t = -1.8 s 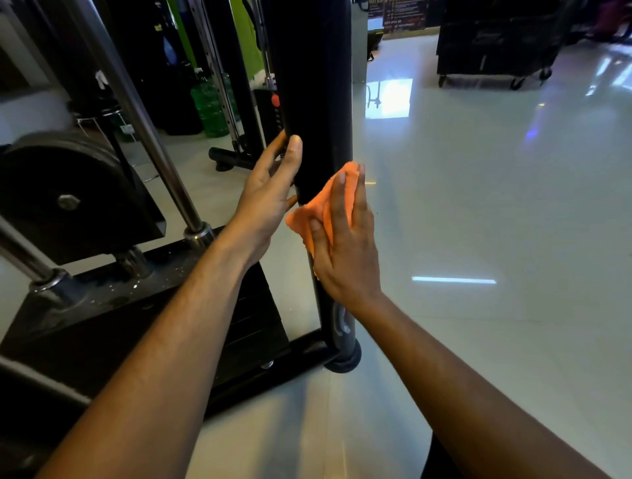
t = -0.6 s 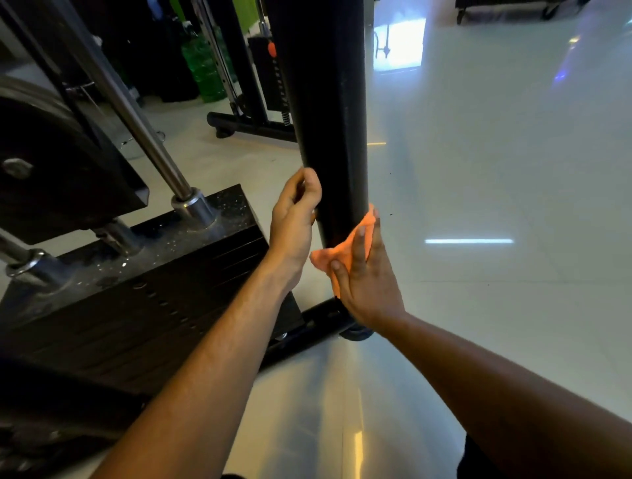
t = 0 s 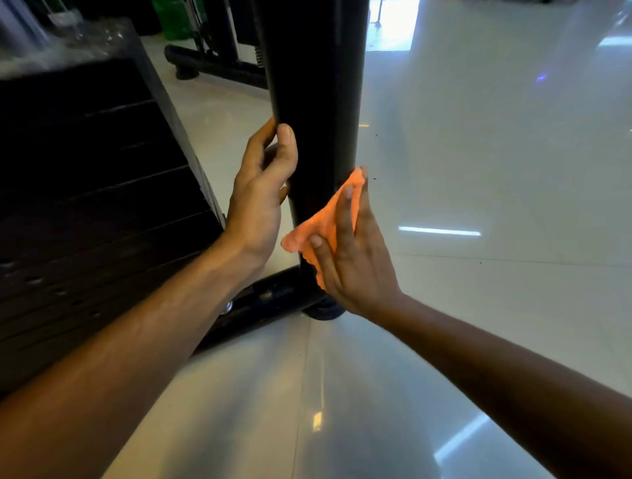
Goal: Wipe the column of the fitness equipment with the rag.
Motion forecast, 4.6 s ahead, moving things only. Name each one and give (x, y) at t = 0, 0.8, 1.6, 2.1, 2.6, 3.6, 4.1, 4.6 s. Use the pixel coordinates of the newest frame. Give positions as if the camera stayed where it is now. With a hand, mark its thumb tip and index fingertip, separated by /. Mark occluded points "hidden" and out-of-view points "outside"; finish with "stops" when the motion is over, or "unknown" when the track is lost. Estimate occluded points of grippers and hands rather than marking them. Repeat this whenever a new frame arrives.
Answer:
orange cleaning rag: (328, 226) (325, 255) (324, 267) (325, 270) (329, 271) (331, 284) (328, 295) (326, 301)
left hand: (288, 134)/(287, 126) (291, 174)/(294, 148) (297, 228)/(295, 211) (295, 234)/(295, 215) (295, 237)/(298, 218) (299, 244)/(303, 228) (301, 253)/(301, 233) (299, 253)/(302, 234)
right hand: (313, 237)/(353, 186) (311, 262)/(346, 216) (318, 266)/(359, 232) (333, 259)/(360, 225) (335, 260)/(345, 235) (317, 301)/(334, 270) (319, 299)/(343, 269) (314, 301)/(343, 272)

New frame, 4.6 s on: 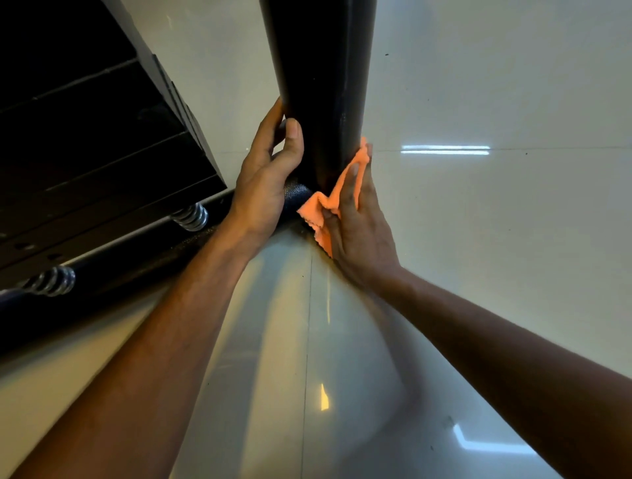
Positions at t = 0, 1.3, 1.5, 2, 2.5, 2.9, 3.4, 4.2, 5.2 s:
orange cleaning rag: (338, 200) (376, 238) (427, 287) hidden hidden hidden hidden hidden hidden
left hand: (296, 128)/(298, 103) (326, 217)/(321, 191) (353, 263)/(342, 225) unknown
right hand: (320, 204)/(361, 154) (372, 231)/(377, 188) (419, 283)/(416, 225) unknown

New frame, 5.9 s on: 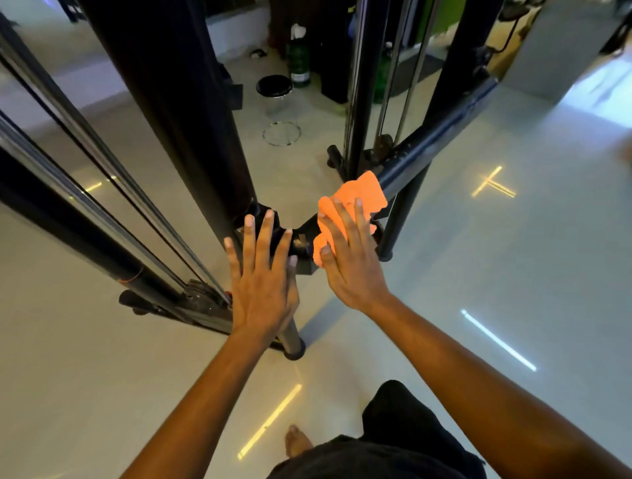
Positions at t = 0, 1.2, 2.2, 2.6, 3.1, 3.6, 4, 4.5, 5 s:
orange cleaning rag: (347, 214) (373, 189) (379, 183) (401, 164) (416, 150) (423, 142) (430, 137) stops
left hand: (290, 258)/(282, 230) (318, 236)/(313, 218) (333, 221)/(322, 207) (344, 214)/(333, 196) (366, 197)/(352, 182) (386, 187)/(367, 170) (392, 180)/(377, 163) (399, 177)/(379, 159) (396, 171)/(381, 160)
right hand: (329, 239)/(330, 207) (358, 204)/(349, 183) (363, 206)/(363, 178) (386, 188)/(387, 158) (402, 171)/(404, 143) (413, 160)/(406, 141) (418, 158)/(415, 134) (421, 156)/(417, 131) (422, 154)/(416, 129)

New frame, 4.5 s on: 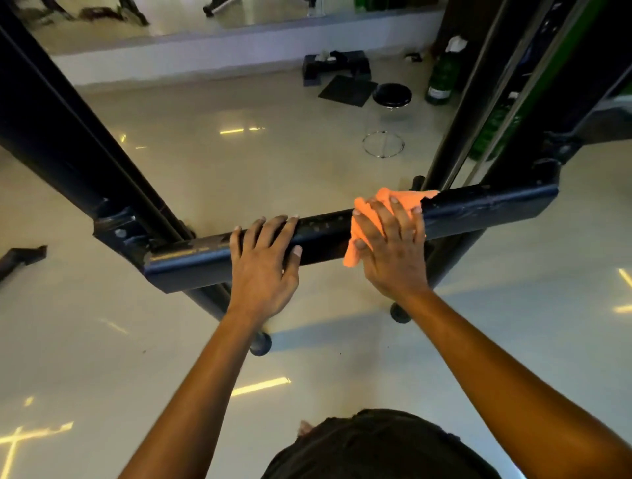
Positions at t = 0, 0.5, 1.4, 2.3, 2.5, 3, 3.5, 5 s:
orange cleaning rag: (386, 220) (385, 223) (397, 221) (466, 204) (469, 204) (477, 200) (498, 198) (543, 192)
left hand: (294, 247)/(289, 217) (291, 239)/(294, 219) (307, 239)/(301, 218) (392, 219)/(382, 200) (402, 220)/(393, 197) (422, 217)/(416, 195) (441, 210)/(433, 191) (477, 218)/(458, 186)
right hand: (362, 235)/(364, 206) (363, 234)/(368, 203) (371, 244)/(372, 215) (438, 227)/(443, 197) (433, 213)/(434, 191) (443, 213)/(444, 190) (468, 208)/(469, 185) (522, 202)/(522, 177)

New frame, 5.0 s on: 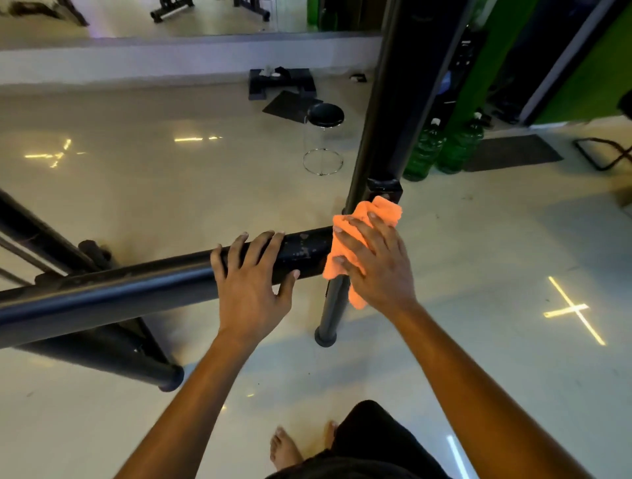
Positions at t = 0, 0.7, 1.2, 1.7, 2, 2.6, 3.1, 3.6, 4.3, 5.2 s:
orange cleaning rag: (361, 242) (402, 209) (391, 209) (390, 210) (391, 213) (466, 163) outside hidden hidden hidden
left hand: (292, 270)/(275, 236) (342, 241)/(336, 224) (358, 246)/(341, 224) (354, 245)/(344, 221) (355, 241)/(345, 219) (432, 196)/(414, 170) outside unknown
right hand: (342, 252)/(343, 226) (403, 206)/(399, 180) (378, 238)/(377, 201) (374, 234)/(370, 200) (380, 232)/(371, 204) (459, 163)/(453, 135) outside unknown

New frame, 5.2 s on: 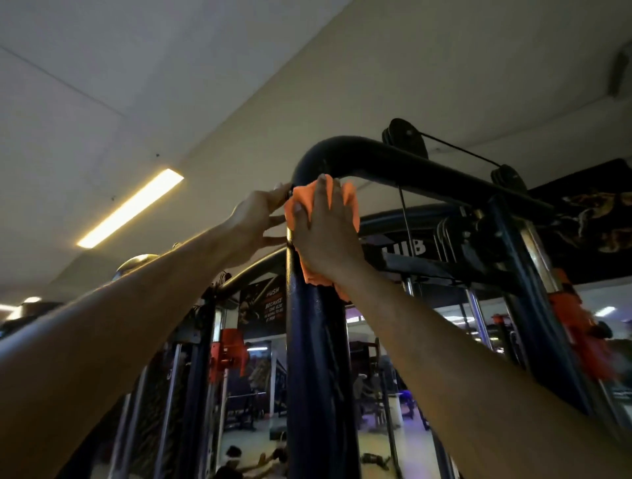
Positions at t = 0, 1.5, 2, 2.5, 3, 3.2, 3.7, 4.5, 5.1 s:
orange cleaning rag: (323, 227) (337, 285) (319, 318) (311, 346) (314, 356) (320, 460) outside outside outside
left hand: (284, 188)/(301, 189) (282, 247)/(291, 237) (281, 262)/(290, 244) (277, 278)/(289, 260) (280, 292)/(288, 284) (285, 315)/(287, 287) (296, 361)/(288, 312) (290, 424)/(283, 357) outside/(287, 425)
right hand: (295, 206)/(326, 174) (297, 279)/(323, 238) (296, 307)/(319, 261) (284, 344)/(318, 289) (288, 348)/(316, 296) (303, 436)/(327, 372) (312, 468)/(333, 402) outside/(341, 452) outside

